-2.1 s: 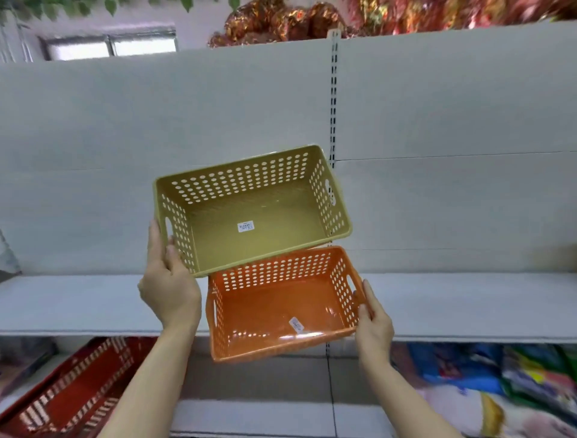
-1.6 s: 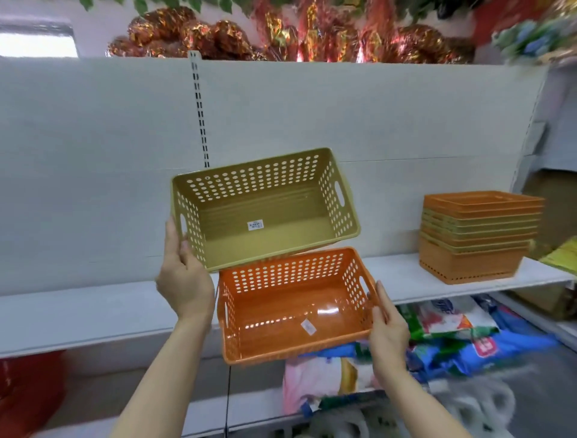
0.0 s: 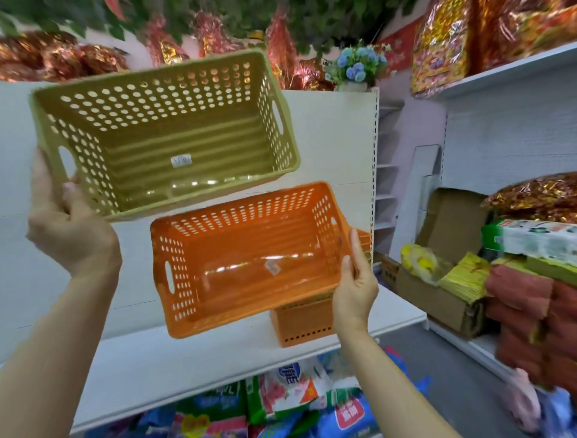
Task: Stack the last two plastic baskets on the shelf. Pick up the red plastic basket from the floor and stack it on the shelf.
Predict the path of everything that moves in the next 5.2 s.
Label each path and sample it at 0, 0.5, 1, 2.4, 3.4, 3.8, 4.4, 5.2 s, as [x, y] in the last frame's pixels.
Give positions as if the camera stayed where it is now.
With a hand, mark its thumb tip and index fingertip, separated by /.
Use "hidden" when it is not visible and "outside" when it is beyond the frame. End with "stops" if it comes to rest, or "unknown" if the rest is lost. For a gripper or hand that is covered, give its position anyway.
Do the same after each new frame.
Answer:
olive green perforated plastic basket: hidden [186, 119] [271, 149] [314, 226] [317, 226] [317, 226] hidden hidden
orange perforated plastic basket: hidden hidden [313, 228] [322, 238] [322, 238] [322, 238] hidden hidden

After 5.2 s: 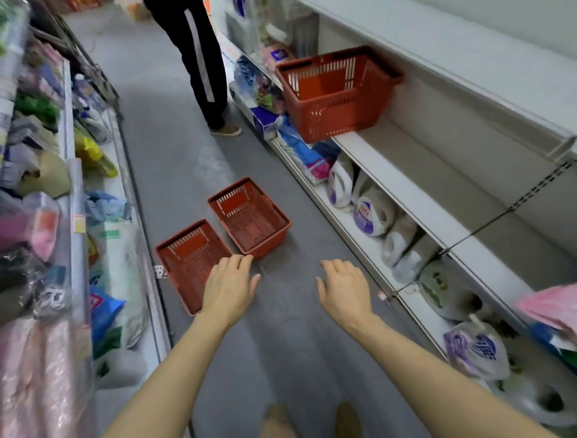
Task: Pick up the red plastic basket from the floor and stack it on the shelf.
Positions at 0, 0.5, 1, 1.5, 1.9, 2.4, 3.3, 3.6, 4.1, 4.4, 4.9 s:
red shopping basket with black handles: [250, 218] [250, 218] [250, 218] [249, 220] [260, 228] [276, 236] [299, 227] [332, 228] [402, 259] [472, 246] outside
left hand: [255, 279]/[247, 264] [212, 230]/[208, 220] [217, 222]/[214, 215] [226, 219]/[224, 213] [229, 218]/[228, 210] [239, 211]/[241, 199] [243, 185]/[244, 163] [264, 174]/[268, 146] [319, 200]/[322, 160] [366, 175]/[372, 119] outside
right hand: [321, 288]/[326, 276] [262, 247]/[267, 238] [259, 232]/[262, 229] [257, 235]/[272, 234] [280, 235]/[294, 230] [303, 239]/[315, 233] [344, 237]/[364, 226] [390, 260]/[421, 247] [553, 371]/outside outside unknown

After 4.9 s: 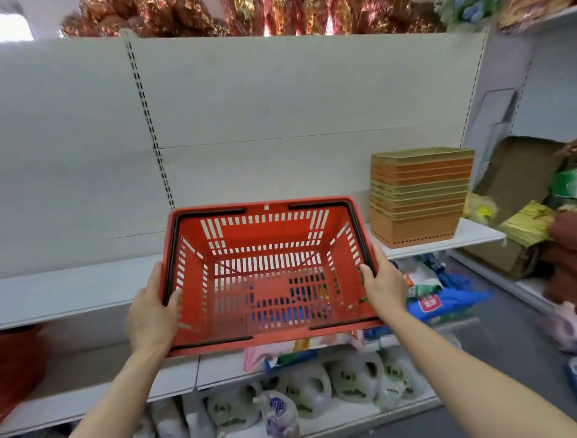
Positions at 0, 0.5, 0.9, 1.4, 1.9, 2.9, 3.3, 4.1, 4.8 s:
red shopping basket with black handles: [269, 275] [308, 227] [307, 229] [314, 225] stops
left hand: [180, 290]/[162, 263] [244, 227]/[234, 210] [252, 212]/[249, 206] [276, 195]/[251, 196] [295, 210]/[280, 205] [243, 282]/[232, 256] [117, 416]/[98, 388] outside unknown
right hand: [362, 264]/[372, 241] [383, 209]/[389, 193] [366, 194]/[369, 190] [367, 183]/[372, 189] [366, 201]/[368, 195] [320, 253]/[317, 244] [212, 339]/[210, 328] outside outside

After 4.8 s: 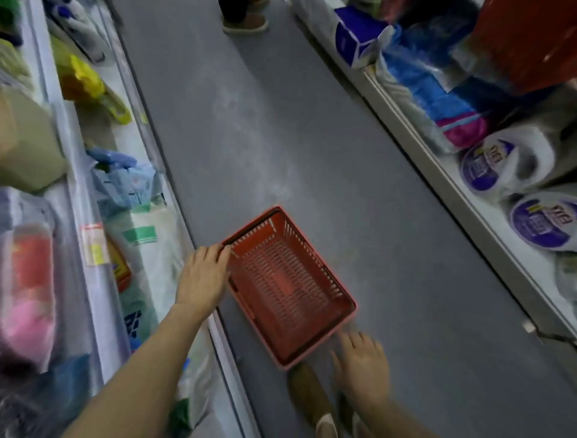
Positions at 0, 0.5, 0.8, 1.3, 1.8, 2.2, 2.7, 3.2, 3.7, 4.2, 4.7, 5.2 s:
red shopping basket with faded rim: [284, 284] [284, 284] [289, 282] [330, 272] [546, 284] outside hidden hidden hidden hidden hidden hidden
left hand: [223, 278]/[224, 254] [243, 247]/[244, 224] [239, 243]/[245, 217] [256, 247]/[251, 216] [331, 225]/[321, 160] [519, 224]/[549, 91] unknown
right hand: [334, 353]/[338, 342] [308, 352]/[322, 343] [317, 344]/[333, 338] [402, 306]/[422, 293] outside outside unknown

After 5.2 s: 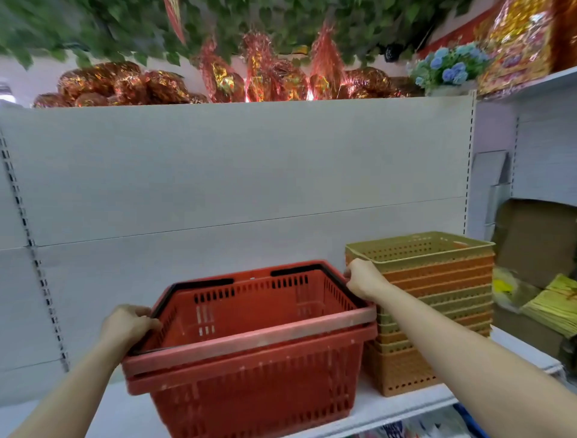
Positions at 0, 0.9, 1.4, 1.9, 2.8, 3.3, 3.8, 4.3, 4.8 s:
red shopping basket with faded rim: [251, 321] [265, 325] [274, 325] stops
left hand: [160, 329]/[158, 316] [215, 360]/[207, 327] [216, 392]/[185, 341] outside unknown
right hand: [352, 283]/[348, 285] [332, 330]/[329, 308] [317, 351]/[317, 318] outside/[228, 416] outside outside outside outside outside

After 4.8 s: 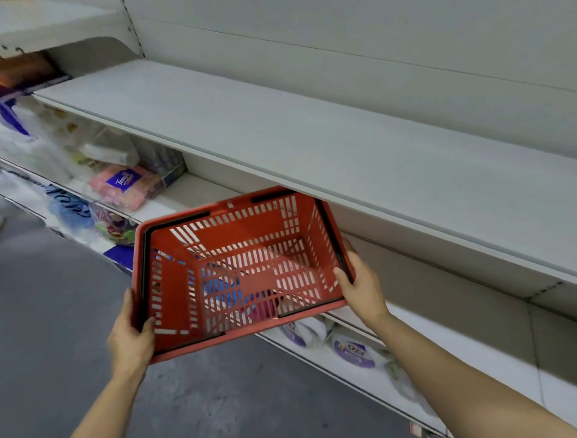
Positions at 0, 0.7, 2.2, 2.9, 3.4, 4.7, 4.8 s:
red shopping basket with black handles: [242, 273] [248, 311] outside hidden hidden outside outside
left hand: [153, 320]/[132, 288] outside/[58, 422] unknown
right hand: [338, 267]/[338, 250] [409, 355]/[413, 310] unknown

